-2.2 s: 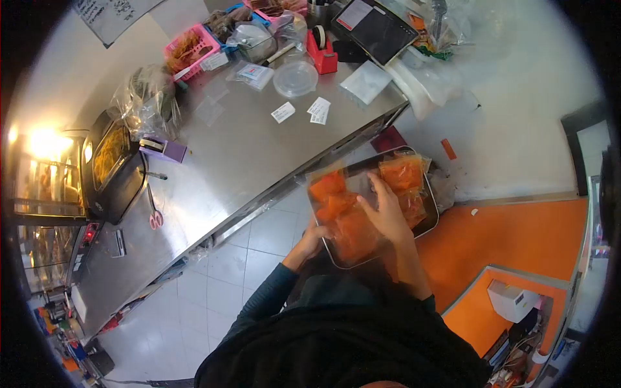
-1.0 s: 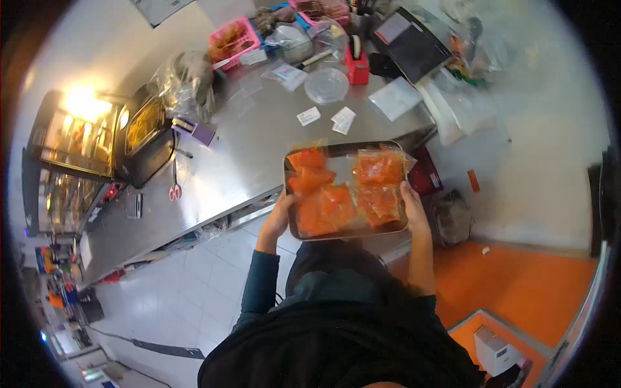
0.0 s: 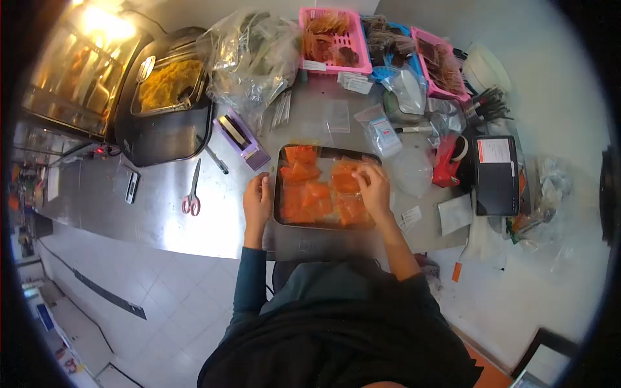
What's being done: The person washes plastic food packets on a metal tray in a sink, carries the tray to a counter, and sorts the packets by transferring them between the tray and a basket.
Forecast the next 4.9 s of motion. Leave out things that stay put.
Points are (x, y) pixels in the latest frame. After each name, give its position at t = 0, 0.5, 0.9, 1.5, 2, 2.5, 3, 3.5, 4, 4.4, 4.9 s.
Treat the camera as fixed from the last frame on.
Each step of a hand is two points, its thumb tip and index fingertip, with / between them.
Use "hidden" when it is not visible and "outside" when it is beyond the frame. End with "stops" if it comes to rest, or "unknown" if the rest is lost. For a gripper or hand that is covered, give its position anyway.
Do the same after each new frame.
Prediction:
first bunch of orange sauce packets: (348, 176) (351, 174) (356, 177) (351, 175) (363, 183) (353, 175) (353, 175) (356, 173) (359, 176) (358, 174) (365, 169)
left hand: (266, 179)/(267, 176) (270, 187)/(271, 182) (262, 190)/(264, 186) (262, 193)/(265, 187) (259, 193)/(260, 187) (260, 195)/(261, 190) (272, 183)/(274, 177) (295, 142)/(293, 129) (345, 62)/(339, 50) (344, 49)/(340, 40) (335, 34)/(334, 31)
right hand: (356, 176)/(361, 173) (360, 179)/(367, 169) (381, 181)/(383, 181) (353, 188)/(357, 186) (385, 172)/(385, 168) (353, 187)/(374, 157) (354, 192)/(363, 182) (357, 196)/(362, 190) (364, 194)/(368, 187) (365, 193)/(371, 186) (374, 186)/(378, 179)

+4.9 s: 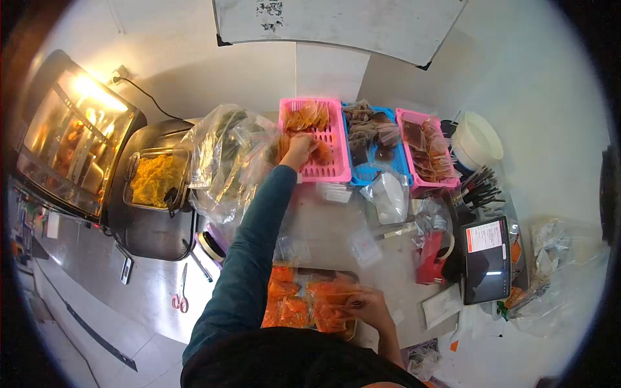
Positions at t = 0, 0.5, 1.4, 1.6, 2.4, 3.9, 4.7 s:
first bunch of orange sauce packets: (338, 293) (339, 157) (321, 168) (321, 168) (309, 182) (323, 170) (329, 167)
dark orange sauce packet: (321, 153) (311, 132) (326, 134) (329, 134) (347, 141) hidden hidden
left hand: (313, 135)/(312, 132) (296, 120)/(297, 118) (320, 138)/(315, 138) (327, 125)/(324, 126) (314, 172)/(320, 172) (321, 150)/(316, 134) (245, 273)/(248, 254)
right hand: (346, 309)/(350, 302) (346, 166)/(343, 161) (339, 169)/(335, 161) (339, 167)/(336, 161) (362, 132)/(361, 132) (346, 177)/(338, 169) (353, 290)/(350, 280)

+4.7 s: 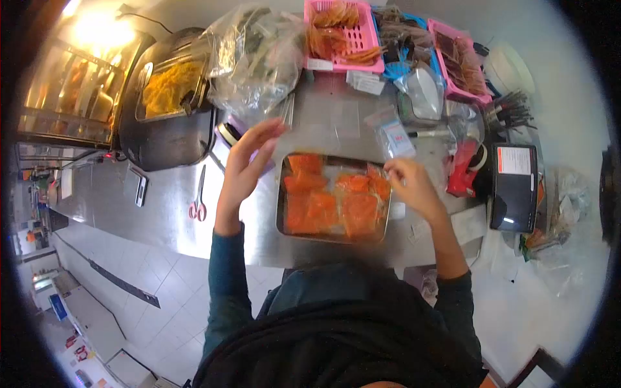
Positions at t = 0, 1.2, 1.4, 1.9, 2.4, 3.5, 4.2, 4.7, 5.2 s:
second bunch of orange sauce packets: (360, 215) (363, 210) (363, 208) (362, 212) (357, 217) (358, 214) (358, 215) (360, 230) (361, 238)
left hand: (274, 143)/(277, 122) (247, 236)/(246, 223) (245, 240)/(244, 228) (245, 242)/(244, 230) (252, 240)/(252, 228) (256, 244)/(256, 232) (256, 245)/(256, 235) (258, 243)/(257, 233) (259, 240)/(259, 229)
right hand: (391, 177)/(388, 165) (360, 199)/(361, 174) (360, 200)/(375, 171) (363, 201)/(366, 175) (357, 229)/(342, 228) (365, 185)/(363, 172) (376, 206)/(349, 190) (366, 221)/(347, 226) (373, 229)/(356, 228)

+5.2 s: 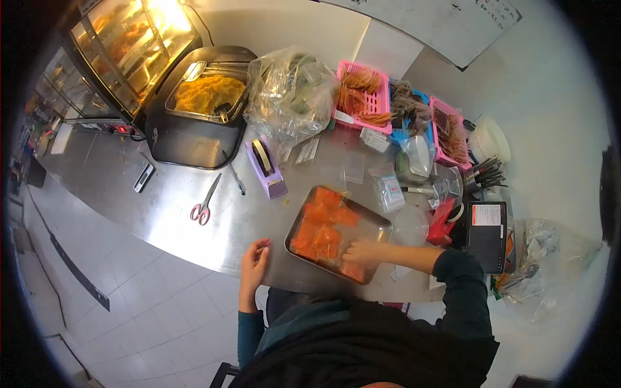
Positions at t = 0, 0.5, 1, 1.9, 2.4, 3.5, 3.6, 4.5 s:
second bunch of orange sauce packets: (353, 268) (364, 249) (395, 149) (376, 104) stops
left hand: (267, 249)/(267, 240) (264, 241)/(264, 233) (256, 240)/(255, 234) (256, 237)/(254, 231) (254, 236)/(254, 232) (244, 230)/(244, 231) (244, 230)/(244, 230) (249, 227)/(249, 229)
right hand: (364, 262)/(349, 259) (377, 255)/(372, 241) (398, 159)/(388, 151) (335, 93)/(342, 103) (350, 103)/(346, 102) (353, 92)/(350, 88) (351, 97)/(347, 91) (372, 133)/(370, 122)

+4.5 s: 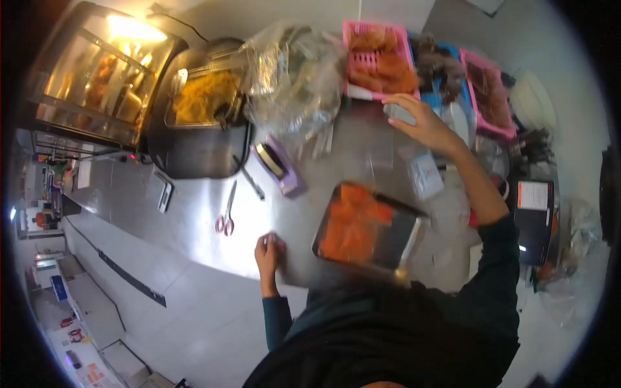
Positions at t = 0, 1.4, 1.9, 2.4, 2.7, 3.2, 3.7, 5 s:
metal tray: (370, 231) (372, 232) (386, 291) (402, 356) (425, 376) (469, 366) (490, 361) (486, 357)
left hand: (271, 235)/(274, 236) (327, 223)/(324, 213) (354, 281)/(363, 263) (380, 349)/(399, 337) (402, 381)/(422, 370) (460, 371)/(473, 361) (488, 366)/(500, 356) (477, 364)/(481, 359)
right hand: (391, 121)/(387, 105) (411, 261)/(415, 262) (418, 328)/(417, 329) outside (397, 385)/(428, 386) (452, 373)/(475, 374) (483, 349)/(495, 357) (476, 374)/(494, 371)

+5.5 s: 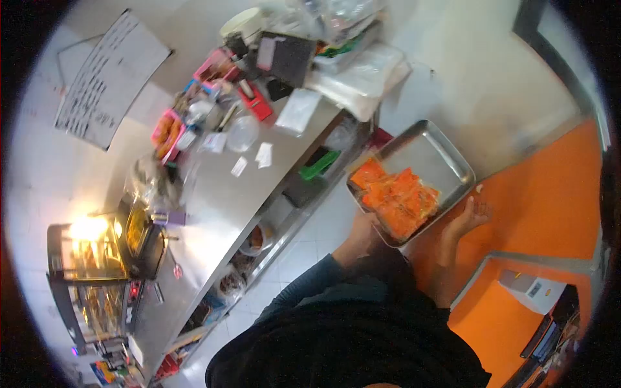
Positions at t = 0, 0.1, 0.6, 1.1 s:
metal tray: (411, 183) (393, 201) (328, 283) (353, 324)
left hand: (379, 218)/(378, 201) (356, 237)/(355, 217) (297, 309)/(298, 309) (315, 338)/(320, 325)
right hand: (473, 197)/(487, 201) (456, 215)/(468, 216) (357, 308)/(366, 296) (340, 358)/(364, 344)

